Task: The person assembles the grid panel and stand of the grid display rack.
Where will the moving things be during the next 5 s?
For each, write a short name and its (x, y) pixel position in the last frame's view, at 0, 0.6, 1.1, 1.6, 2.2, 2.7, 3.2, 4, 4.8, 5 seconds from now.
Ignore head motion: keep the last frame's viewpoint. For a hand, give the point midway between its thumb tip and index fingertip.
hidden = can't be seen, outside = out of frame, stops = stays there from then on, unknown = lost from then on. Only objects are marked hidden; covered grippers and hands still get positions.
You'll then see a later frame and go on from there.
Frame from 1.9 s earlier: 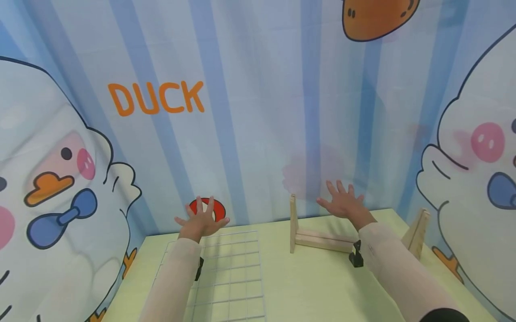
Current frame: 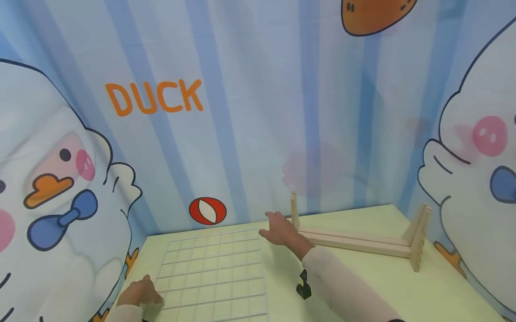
white wire grid panel: (212, 273) (212, 273) (212, 273) (214, 273) (215, 269) (214, 251) (213, 232) (213, 200) (214, 195) (215, 197)
right hand: (262, 217) (260, 245) (254, 255) (255, 256) (257, 243) (257, 226) (258, 204) (263, 177) stops

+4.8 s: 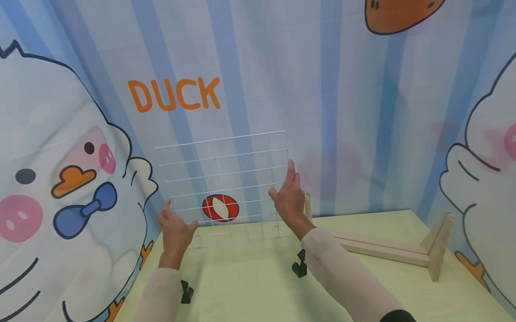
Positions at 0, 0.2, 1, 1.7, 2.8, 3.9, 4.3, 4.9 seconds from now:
white wire grid panel: (228, 193) (229, 195) (230, 193) (222, 196) (213, 203) (215, 203) (215, 204) (219, 202)
wooden rack stand: (368, 248) (368, 248) (368, 248) (368, 248) (368, 248) (367, 247) (366, 247) (348, 242)
left hand: (188, 207) (197, 199) (240, 181) (236, 183) (227, 186) (228, 186) stops
right hand: (278, 173) (279, 173) (280, 175) (274, 178) (346, 182) (429, 213) (432, 216) (407, 209)

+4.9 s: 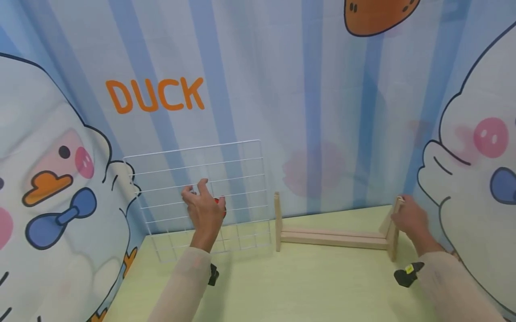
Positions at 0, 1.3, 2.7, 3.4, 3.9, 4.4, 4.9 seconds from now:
white wire grid panel: (206, 204) (216, 203) (235, 173) (255, 155) (256, 154) (251, 152) (251, 154)
wooden rack stand: (335, 239) (293, 237) (269, 240) stops
left hand: (218, 186) (229, 185) (248, 159) (267, 141) (268, 139) (263, 136) (264, 138)
right hand: (388, 204) (340, 197) (315, 197) stops

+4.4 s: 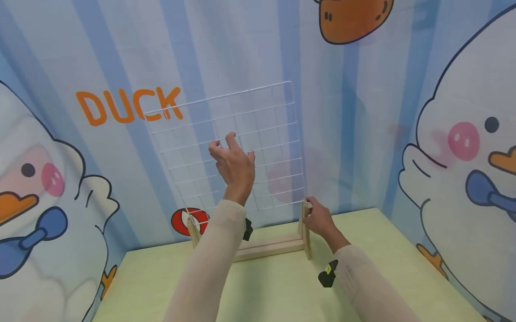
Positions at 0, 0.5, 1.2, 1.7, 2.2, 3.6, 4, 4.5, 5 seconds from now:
white wire grid panel: (232, 161) (233, 162) (236, 171) (238, 179) (240, 187) stops
left hand: (244, 144) (245, 145) (248, 151) (251, 158) (252, 167) (251, 170) (250, 169) (205, 162) (189, 163)
right hand: (301, 204) (301, 205) (301, 204) (301, 204) (301, 204) (289, 149) stops

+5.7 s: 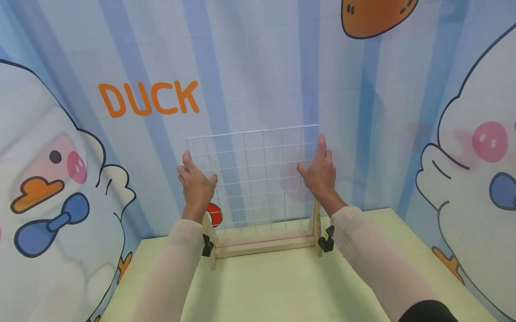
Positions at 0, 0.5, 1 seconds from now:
white wire grid panel: (257, 188) (258, 195) (259, 200)
left hand: (205, 162) (208, 172) (209, 177)
right hand: (305, 150) (305, 159) (305, 166)

